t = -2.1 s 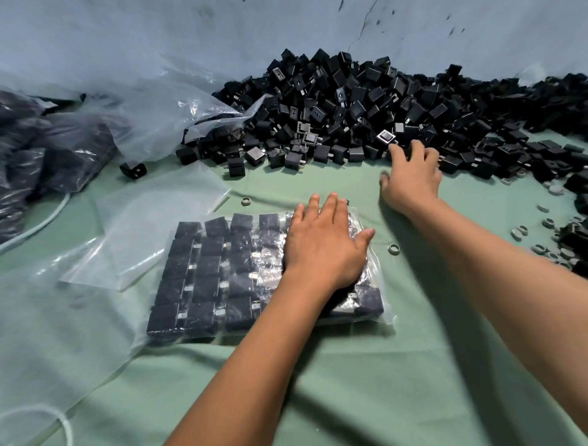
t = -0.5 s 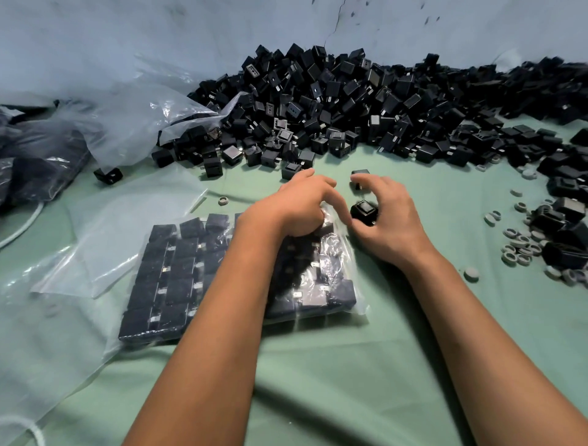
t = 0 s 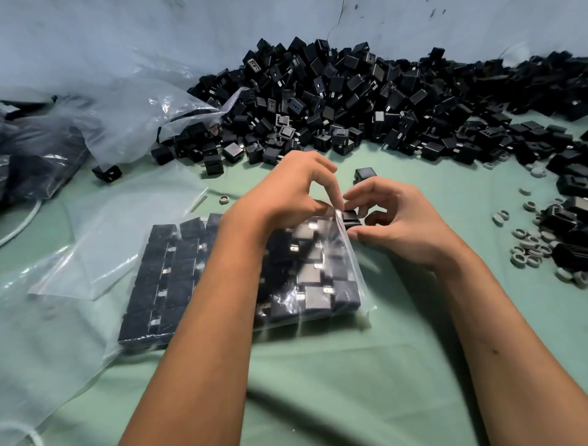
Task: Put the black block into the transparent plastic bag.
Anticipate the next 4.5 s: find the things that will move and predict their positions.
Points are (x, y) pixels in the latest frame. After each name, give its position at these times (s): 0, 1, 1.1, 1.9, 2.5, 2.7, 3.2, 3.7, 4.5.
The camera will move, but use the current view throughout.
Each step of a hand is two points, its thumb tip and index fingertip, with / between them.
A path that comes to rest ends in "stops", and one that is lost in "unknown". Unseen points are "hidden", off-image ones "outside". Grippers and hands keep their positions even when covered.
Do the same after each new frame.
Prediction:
black charger block: (350, 218) (304, 236) (304, 236) (304, 236) hidden hidden hidden hidden hidden
black charger block: (365, 175) (365, 175) (358, 180) (349, 207) hidden hidden hidden hidden hidden
left hand: (334, 212)/(346, 205) (334, 213)/(345, 207) (333, 212)/(346, 207) (332, 209)/(343, 205) (330, 210)/(342, 204) (331, 209)/(344, 204) (330, 209)/(340, 201) (315, 214)/(329, 207) (324, 216)/(334, 209)
right hand: (348, 236)/(347, 202) (357, 209)/(346, 179) (352, 206)/(351, 183) (339, 213)/(343, 204) (351, 208)/(336, 194) (338, 217)/(320, 190) (358, 180)/(342, 185) (261, 163)/(246, 124) (342, 188)/(335, 174)

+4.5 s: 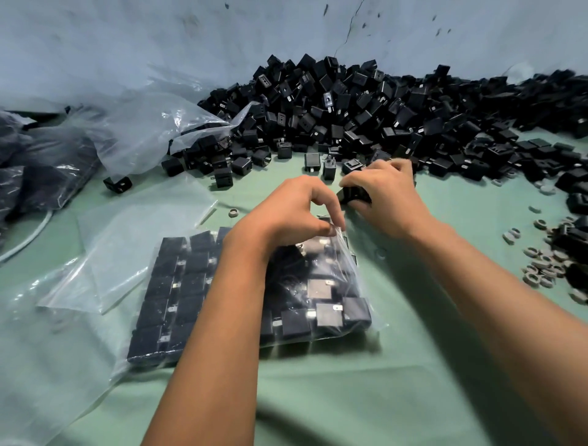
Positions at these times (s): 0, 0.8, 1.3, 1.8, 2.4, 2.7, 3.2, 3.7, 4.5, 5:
black charger block: (354, 194) (360, 233) (309, 259) (309, 259) (309, 259) (309, 259) hidden hidden hidden hidden
black charger block: hidden hidden hidden hidden (353, 222) (345, 236) (326, 256) (323, 263) (318, 272) (315, 279)
black charger block: (353, 166) (353, 166) (353, 166) (353, 166) (353, 166) (353, 166) (353, 166) (353, 166) (364, 184) (366, 219)
left hand: (334, 232)/(345, 225) (338, 230)/(349, 224) (335, 226)/(348, 218) (335, 223)/(344, 216) (337, 227)/(346, 219) (334, 223)/(343, 215) (307, 209)/(330, 199) (259, 184)/(281, 171) (327, 216)/(364, 221) (343, 226)/(348, 216)
right hand: (351, 202)/(344, 188) (355, 245)/(361, 216) (361, 223)/(355, 212) (378, 203)/(376, 212) (355, 237)/(376, 211) (348, 254)/(354, 230) (359, 224)/(353, 222) (354, 225)/(337, 213) (361, 213)/(345, 186) (358, 221)/(372, 207)

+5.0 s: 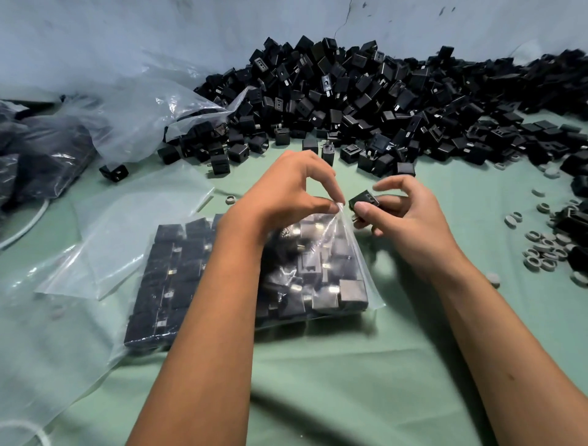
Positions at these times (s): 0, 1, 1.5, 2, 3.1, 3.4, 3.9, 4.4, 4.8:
black charger block: (405, 169) (405, 169) (393, 185) (354, 212) hidden hidden hidden hidden hidden
black charger block: hidden hidden (383, 163) (383, 163) (383, 163) (380, 165) (376, 173) hidden hidden
left hand: (340, 211)/(346, 200) (337, 205)/(340, 194) (337, 208)/(343, 198) (334, 205)/(339, 194) stops
right hand: (357, 206)/(371, 191) (371, 191)/(365, 177) (373, 197)/(380, 173) (360, 194)/(349, 203) (344, 206)/(330, 182) (377, 181)/(384, 154) (372, 175)/(363, 158) (331, 221)/(339, 190) (343, 211)/(344, 186)

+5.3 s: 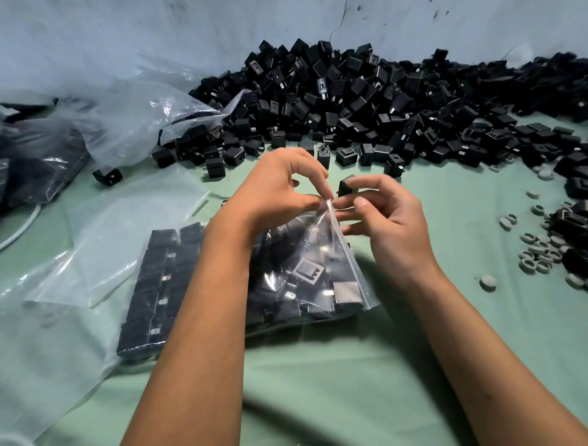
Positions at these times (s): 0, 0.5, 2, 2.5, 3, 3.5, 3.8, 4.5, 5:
black charger block: (346, 187) (346, 187) (346, 187) (345, 189) (344, 218) hidden hidden hidden hidden
black charger block: (323, 155) (323, 155) (323, 155) (323, 155) (323, 155) (323, 155) (323, 155) (323, 155) (340, 168)
right hand: (359, 200)/(349, 187) (367, 225)/(367, 207) (327, 230)/(325, 216) (359, 206)/(335, 175) (348, 207)/(353, 210) (323, 223)/(325, 221) (344, 209)/(333, 212) (363, 191)/(350, 188) (325, 183)/(323, 168)

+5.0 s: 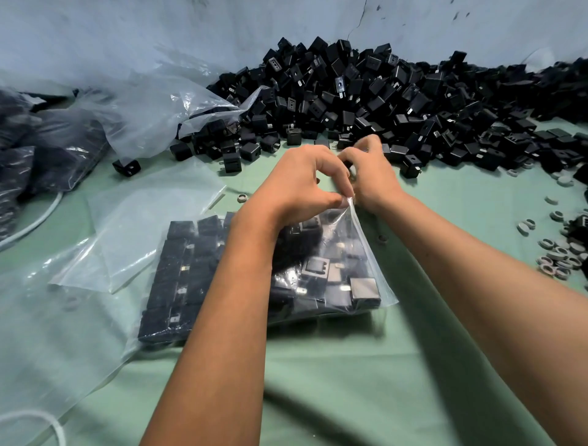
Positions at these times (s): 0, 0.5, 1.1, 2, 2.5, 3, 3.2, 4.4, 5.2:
black charger block: (359, 167) (374, 178) (366, 214) hidden hidden hidden hidden hidden hidden
right hand: (341, 180)/(339, 166) (366, 193)/(366, 167) (361, 227)/(361, 206) (351, 225)/(357, 213) (340, 245)/(349, 230) (344, 228)/(353, 224) (336, 240)/(345, 229) (346, 226)/(348, 212) (332, 230)/(333, 235)

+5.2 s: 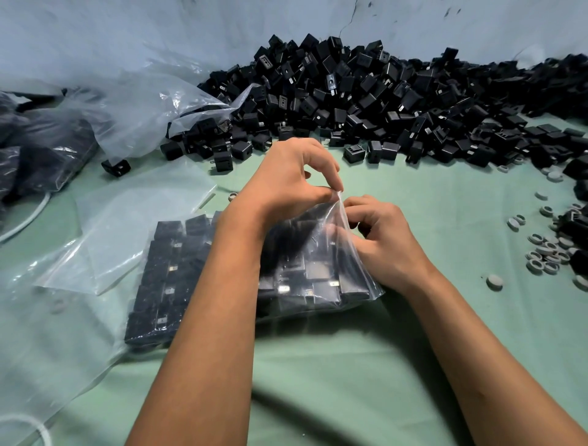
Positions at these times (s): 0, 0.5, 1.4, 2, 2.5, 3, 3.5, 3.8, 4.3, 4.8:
black charger block: (354, 153) (354, 153) (352, 180) hidden hidden hidden hidden hidden hidden hidden
black charger block: (374, 152) (374, 152) (374, 152) (374, 152) (374, 152) (374, 152) (356, 188) (350, 207) hidden hidden
left hand: (333, 197)/(343, 189) (332, 195)/(341, 188) (330, 196)/(340, 189) (330, 194)/(339, 186) (332, 194)/(342, 187) (327, 197)/(339, 189) (328, 189)/(337, 182) (328, 181)/(335, 174) (328, 192)/(354, 186) (336, 194)/(346, 191)
right hand: (322, 228)/(323, 234) (332, 218)/(330, 222) (347, 186)/(346, 163) (329, 228)/(343, 191) (334, 221)/(338, 209) (383, 175)/(375, 167) (357, 187)/(356, 177) (353, 199)/(346, 197) (333, 223)/(347, 235) (327, 234)/(336, 238)

